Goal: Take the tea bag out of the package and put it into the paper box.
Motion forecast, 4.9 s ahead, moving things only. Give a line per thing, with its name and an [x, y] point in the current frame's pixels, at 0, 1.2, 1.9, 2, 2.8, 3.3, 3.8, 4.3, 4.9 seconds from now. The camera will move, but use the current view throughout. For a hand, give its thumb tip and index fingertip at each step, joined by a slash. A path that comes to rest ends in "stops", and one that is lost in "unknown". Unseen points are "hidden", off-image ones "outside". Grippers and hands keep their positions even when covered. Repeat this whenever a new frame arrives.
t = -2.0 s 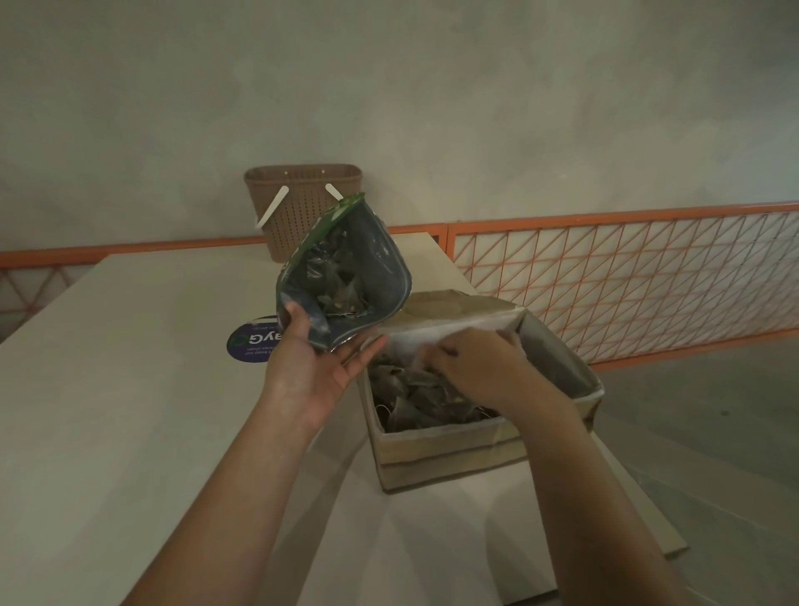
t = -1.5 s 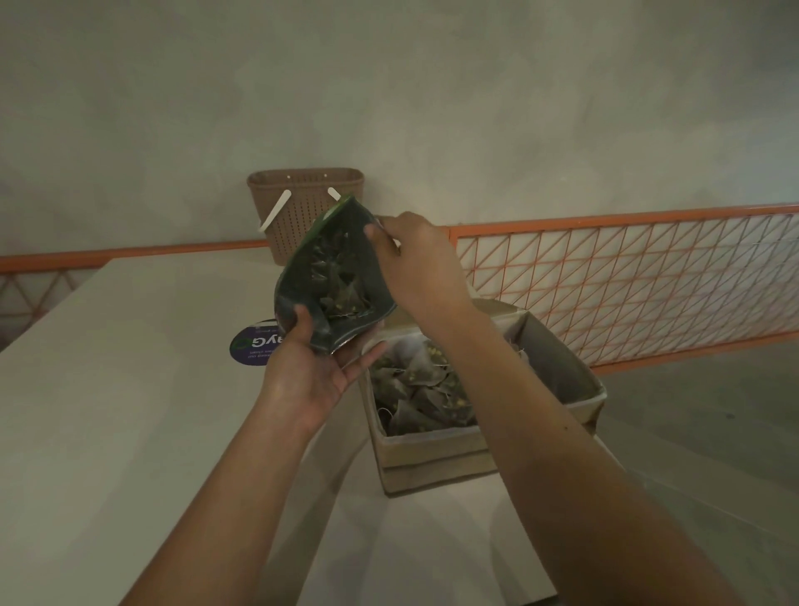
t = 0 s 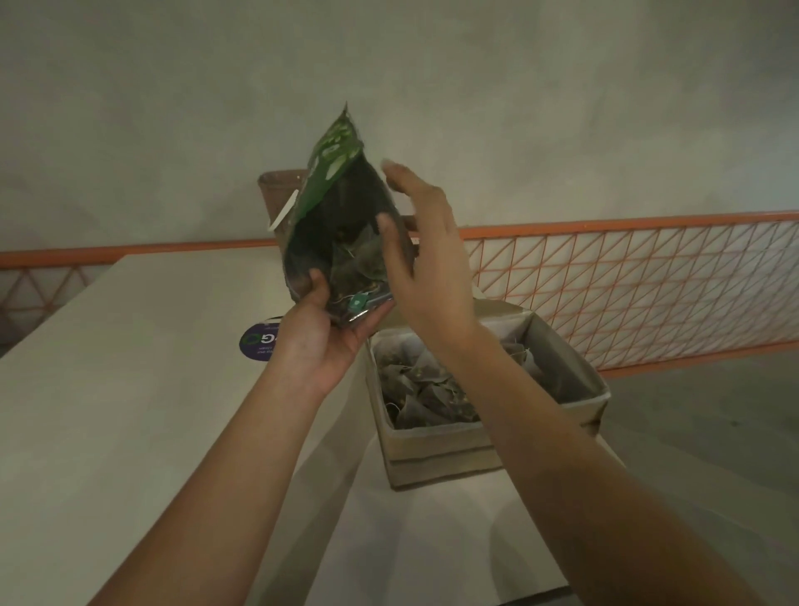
green tea package: [340, 222] [349, 232] [358, 233] stops
pyramid tea bag: [362, 265] [462, 265] hidden hidden hidden hidden hidden hidden hidden
pyramid tea bag: hidden [346, 289] [353, 289] [357, 288] [477, 304] hidden hidden hidden hidden
pyramid tea bag: hidden hidden hidden hidden [359, 267] [359, 272] [365, 280] [419, 280] [426, 334]
right hand: [390, 215]/[395, 169] [474, 259]/[481, 255] [413, 291]/[417, 286] [385, 294]/[382, 273] [459, 296]/[463, 296] [469, 331]/[455, 321] [402, 280]/[398, 289] [456, 215]/[438, 217] [435, 334]/[438, 332]

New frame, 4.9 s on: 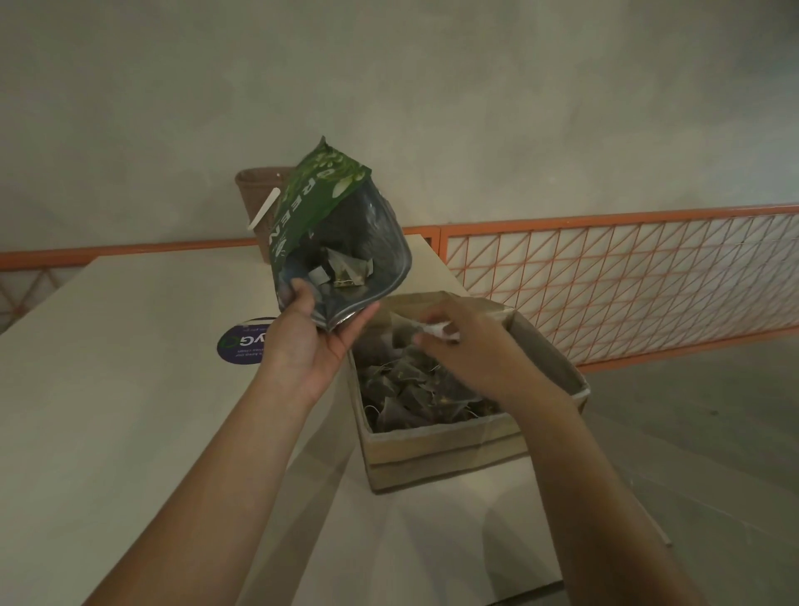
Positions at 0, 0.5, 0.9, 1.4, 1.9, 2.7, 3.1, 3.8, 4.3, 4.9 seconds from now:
green tea package: [336, 232] [336, 233] [332, 231] [326, 230] [324, 221] [317, 189] [327, 201] [328, 208] [344, 214] [341, 215]
pyramid tea bag: [348, 267] [348, 271] [348, 269] [423, 352] hidden hidden hidden hidden hidden hidden
pyramid tea bag: hidden hidden hidden hidden hidden [339, 280] [333, 286] [422, 339] hidden hidden
pyramid tea bag: hidden hidden hidden hidden hidden hidden [347, 242] [349, 270] [376, 276] [421, 355]
pyramid tea bag: hidden hidden hidden hidden hidden hidden hidden [310, 259] [329, 265] [323, 261]
left hand: [309, 279]/[324, 268] [306, 281]/[326, 269] [306, 284]/[325, 273] [304, 275]/[318, 264] [310, 277]/[330, 275] [304, 253]/[336, 245] [303, 259]/[332, 248] [303, 263]/[325, 255] [314, 270]/[338, 260] [314, 267]/[331, 255]
right hand: [414, 334]/[417, 332] [362, 287]/[365, 271] [369, 270]/[374, 272] [429, 319]/[430, 298] [363, 181]/[358, 137] [372, 184]/[369, 132] [321, 301]/[342, 263] [411, 335]/[423, 309] [377, 283]/[386, 280] [408, 322]/[435, 365]

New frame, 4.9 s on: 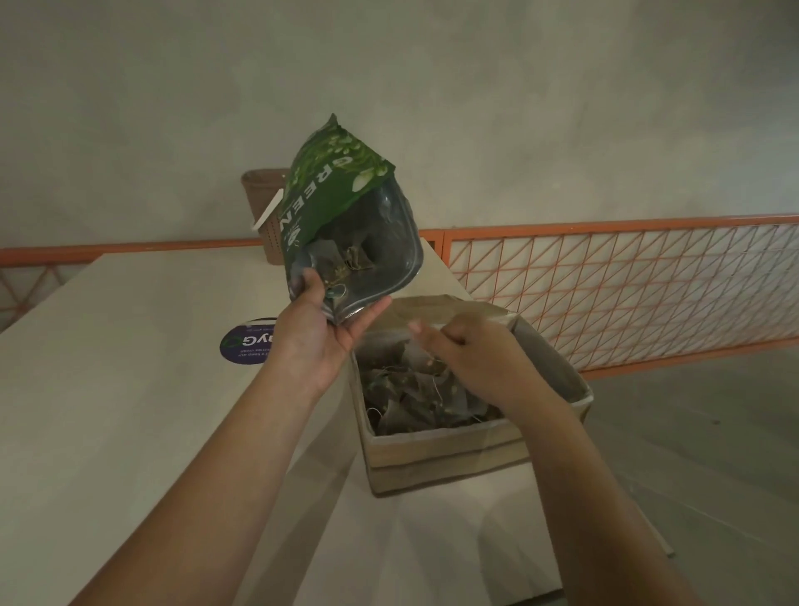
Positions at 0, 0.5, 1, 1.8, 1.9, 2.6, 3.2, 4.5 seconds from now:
green tea package: [347, 217] [341, 214] [339, 215] [357, 229] [359, 229] [358, 230] [345, 214] [340, 188]
pyramid tea bag: [328, 262] [323, 268] [322, 283] [435, 361] [432, 364] hidden hidden hidden
left hand: [319, 268]/[336, 257] [303, 266]/[344, 260] [297, 269]/[333, 264] [327, 265]/[348, 263] [328, 266]/[348, 264] [326, 265]/[344, 261] [332, 284]/[346, 260] [329, 260]/[352, 250]
right hand: [412, 325]/[439, 368] [351, 272]/[340, 255] [319, 290]/[320, 283] [477, 324]/[456, 330] [450, 340]/[435, 345] [419, 338]/[436, 330] [394, 196]/[386, 191] [350, 294]/[378, 247]

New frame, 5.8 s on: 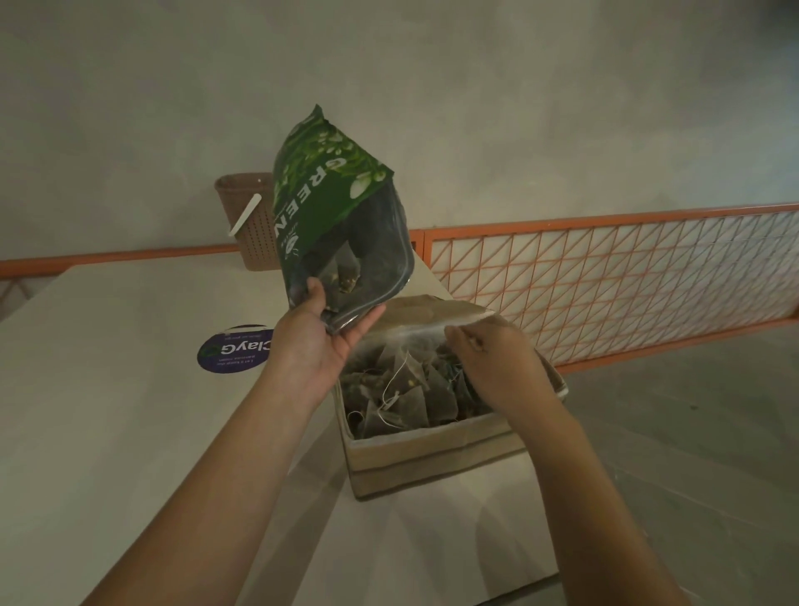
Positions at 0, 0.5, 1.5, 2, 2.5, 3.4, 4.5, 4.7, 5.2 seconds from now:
green tea package: [337, 212] [335, 204] [312, 215] [315, 210] [318, 204] [317, 211] [313, 230] [306, 231] [300, 236]
pyramid tea bag: [341, 272] [339, 280] [423, 278] [383, 371] [378, 374] [378, 374] hidden hidden hidden
pyramid tea bag: hidden hidden [322, 270] [324, 267] [328, 273] [363, 278] [422, 381] [427, 371] [416, 371]
left hand: [325, 278]/[331, 268] [312, 272]/[347, 269] [304, 268]/[320, 264] [303, 266]/[317, 264] [303, 269]/[332, 264] [306, 281]/[308, 265] [320, 328]/[295, 277] [317, 325]/[290, 277] [309, 326]/[287, 282]
right hand: [452, 327]/[453, 349] [343, 288]/[338, 266] [414, 289]/[428, 260] [386, 356]/[386, 367] [352, 267]/[327, 251] [355, 286]/[342, 276] [406, 407]/[400, 393] [452, 346]/[436, 351] [406, 354]/[398, 352]

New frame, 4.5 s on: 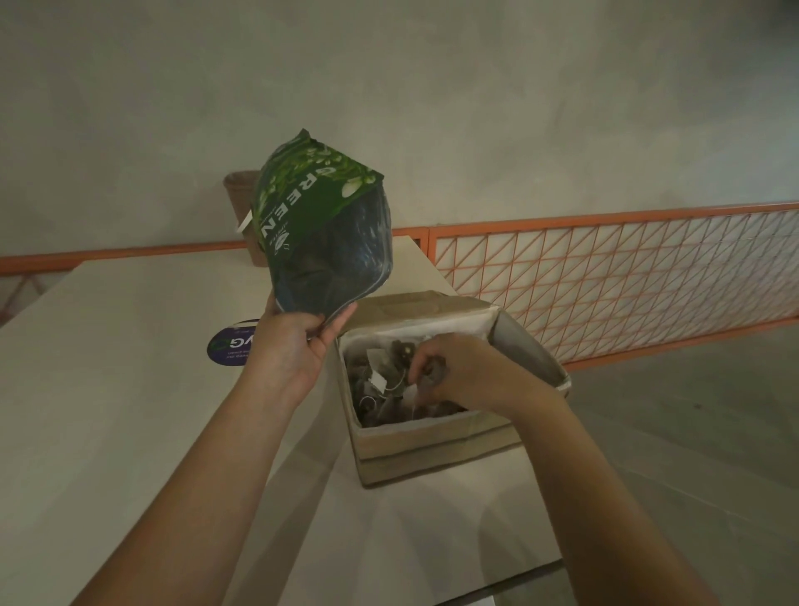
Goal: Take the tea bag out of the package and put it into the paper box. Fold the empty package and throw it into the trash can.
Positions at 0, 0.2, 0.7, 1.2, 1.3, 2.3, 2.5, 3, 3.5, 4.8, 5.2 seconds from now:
green tea package: [322, 225] [315, 226] [309, 231] [293, 240] [282, 243] [185, 288] [172, 286] [214, 277] [197, 242] [244, 202] [262, 170]
left hand: [329, 321]/[304, 271] [325, 318]/[299, 271] [318, 319]/[296, 276] [275, 323]/[253, 270] [262, 324]/[241, 272] [6, 173]/[32, 192] outside/[7, 214] [94, 264]/[142, 290] [69, 260]/[112, 280] [154, 158]/[167, 169] [166, 146]/[179, 137]
right hand: [412, 398]/[406, 385] [457, 339]/[442, 343] [412, 346]/[404, 345] [390, 239]/[367, 160] [361, 237]/[332, 178] [272, 159]/[271, 186] [235, 212]/[238, 244] [298, 227]/[286, 241] [292, 221]/[291, 260] [294, 153]/[287, 136] [339, 131]/[323, 134]

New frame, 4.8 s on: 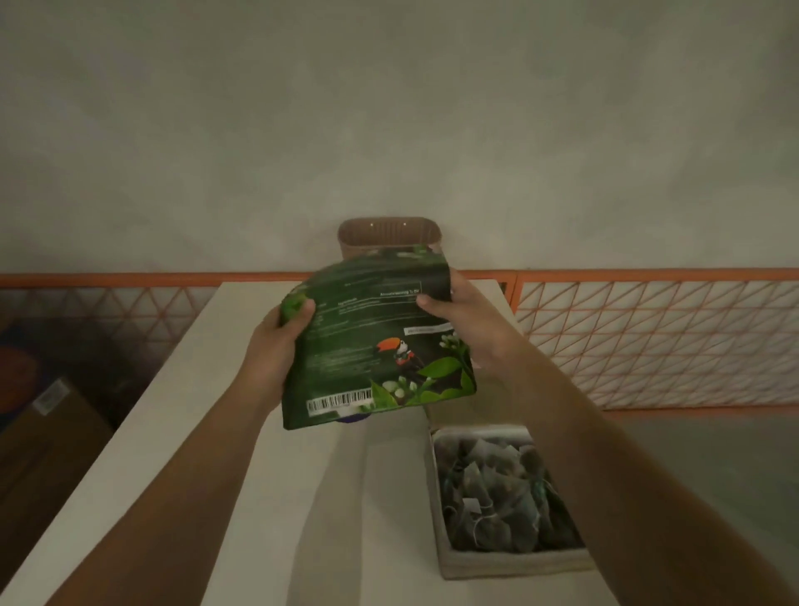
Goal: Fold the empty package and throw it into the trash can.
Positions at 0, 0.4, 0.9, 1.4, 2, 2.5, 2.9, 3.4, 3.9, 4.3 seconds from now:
green tea package: [375, 335] [393, 314] [409, 326] [395, 257] [396, 289] [411, 286] [460, 295] [585, 302] [733, 380] [669, 407]
left hand: [313, 298]/[319, 300] [324, 293]/[332, 281] [319, 279]/[340, 285] [350, 283]/[323, 266] [372, 273]/[370, 268] [389, 305]/[396, 294] [408, 296]/[420, 288] [574, 307]/[535, 276] [736, 378]/[709, 381] [679, 429]/[664, 430]
right hand: [419, 298]/[414, 276] [460, 280]/[445, 276] [466, 280]/[460, 279] [464, 225]/[423, 244] [428, 267]/[423, 278] [463, 287]/[447, 275] [512, 277]/[501, 274] [623, 286]/[608, 277] [741, 353]/[720, 347] [714, 425]/[705, 427]

